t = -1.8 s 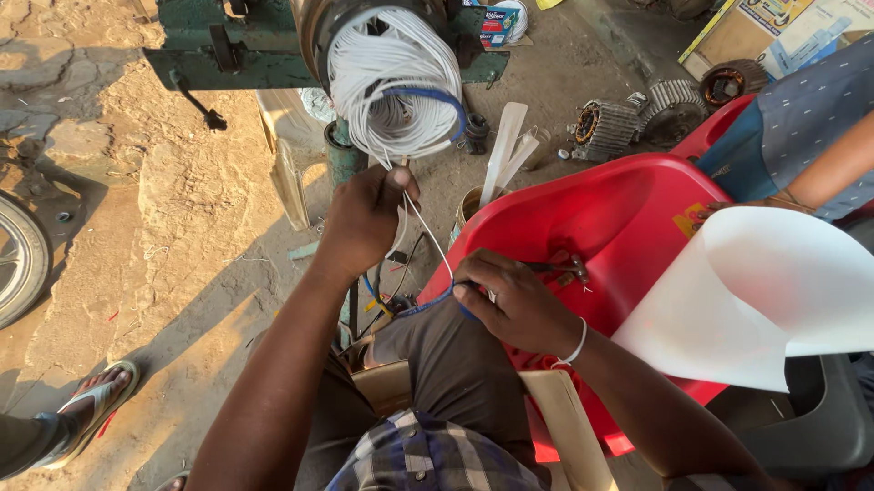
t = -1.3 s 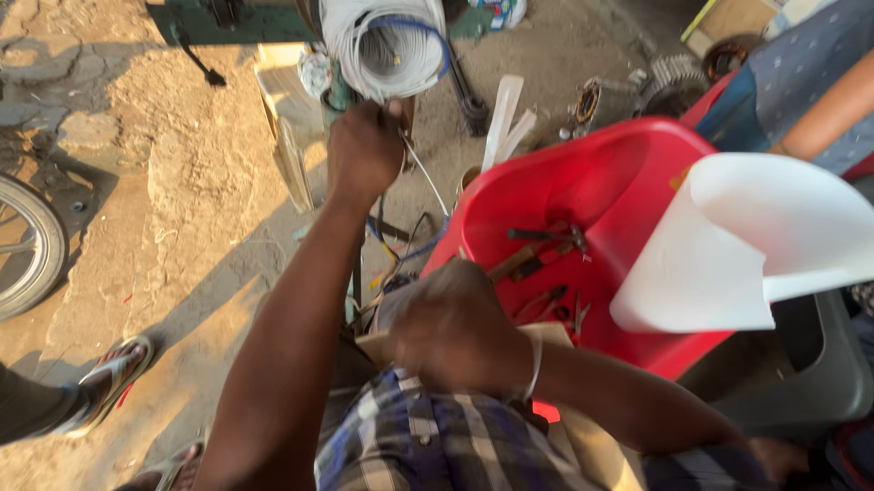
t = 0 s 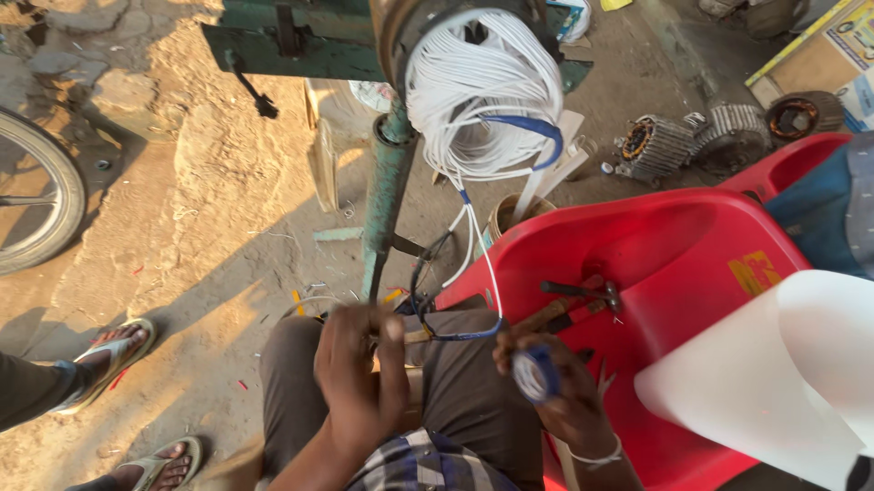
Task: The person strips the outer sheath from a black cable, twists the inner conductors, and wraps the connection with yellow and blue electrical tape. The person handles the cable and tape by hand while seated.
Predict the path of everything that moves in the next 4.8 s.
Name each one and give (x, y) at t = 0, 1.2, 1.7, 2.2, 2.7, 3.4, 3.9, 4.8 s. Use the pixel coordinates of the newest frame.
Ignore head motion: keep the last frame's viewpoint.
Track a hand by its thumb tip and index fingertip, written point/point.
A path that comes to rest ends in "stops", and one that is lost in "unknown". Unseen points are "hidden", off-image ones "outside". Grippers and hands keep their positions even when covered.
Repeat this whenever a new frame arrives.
blue electrical tape roll: (535, 372) (456, 259) (542, 252) (550, 261) (542, 259) (544, 257) (548, 253) (436, 303)
black cable spliced to white wire leads: (444, 336) (411, 308) (420, 309) (417, 314) (425, 305) (425, 307) (408, 286) (415, 319)
left hand: (398, 321)/(387, 307) (434, 321)/(424, 302) (384, 321)/(355, 287) (416, 336)/(399, 332) (419, 243)/(429, 232) (360, 239)/(386, 253) (397, 294)/(408, 261) (387, 333)/(382, 301)
right hand: (553, 399)/(526, 344) (484, 241)/(420, 248) (579, 227)/(499, 244) (588, 234)/(510, 259) (578, 232)/(503, 262) (579, 232)/(506, 261) (579, 229)/(508, 254) (443, 338)/(442, 288)

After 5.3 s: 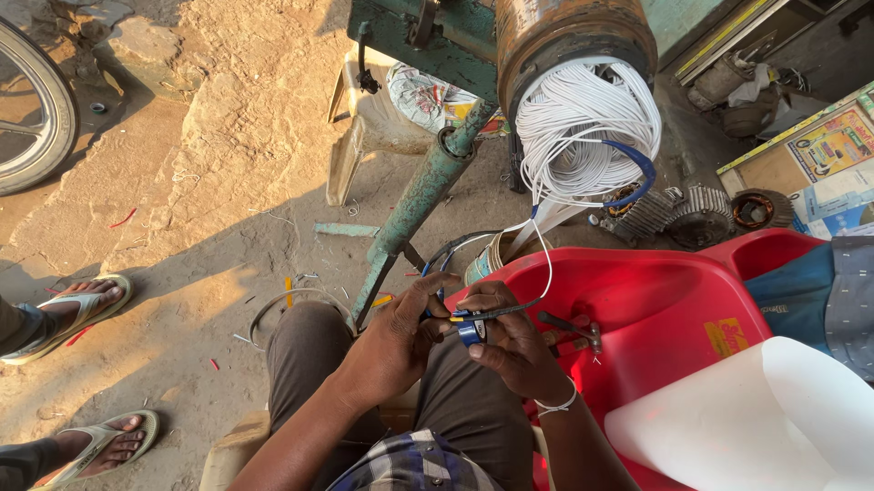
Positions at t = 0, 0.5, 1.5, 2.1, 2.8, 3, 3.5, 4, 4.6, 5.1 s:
blue electrical tape roll: (470, 329) (470, 331) (472, 348) (475, 290) (459, 335) (464, 289) (453, 335) (476, 344) (477, 342) (472, 329)
left hand: (435, 332)/(450, 277) (434, 335)/(456, 280) (435, 341)/(464, 323) (456, 335)/(449, 302) (442, 332)/(439, 291) (449, 333)/(445, 298) (440, 328)/(431, 300) (446, 330)/(429, 304) (449, 333)/(438, 306) (444, 343)/(455, 318)
right hand: (474, 354)/(467, 309) (475, 352)/(463, 312) (474, 374)/(468, 320) (465, 300)/(494, 298) (492, 388)/(479, 316) (458, 291)/(492, 301) (478, 378)/(477, 312) (476, 386)/(472, 321) (471, 370)/(479, 321) (460, 358)/(469, 315)

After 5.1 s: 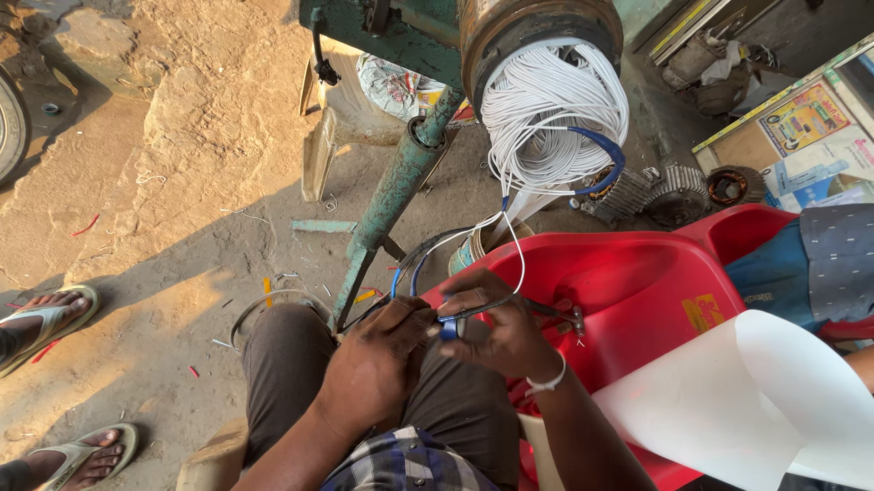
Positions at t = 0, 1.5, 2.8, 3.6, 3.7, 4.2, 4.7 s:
blue electrical tape roll: (452, 327) (432, 306) (437, 279) (458, 329) (455, 345) (450, 319) (439, 282)
right hand: (442, 357)/(448, 313) (434, 325)/(455, 298) (439, 300)/(453, 280) (446, 356)/(449, 302) (468, 381)/(462, 307) (435, 342)/(440, 305) (437, 307)/(442, 291)

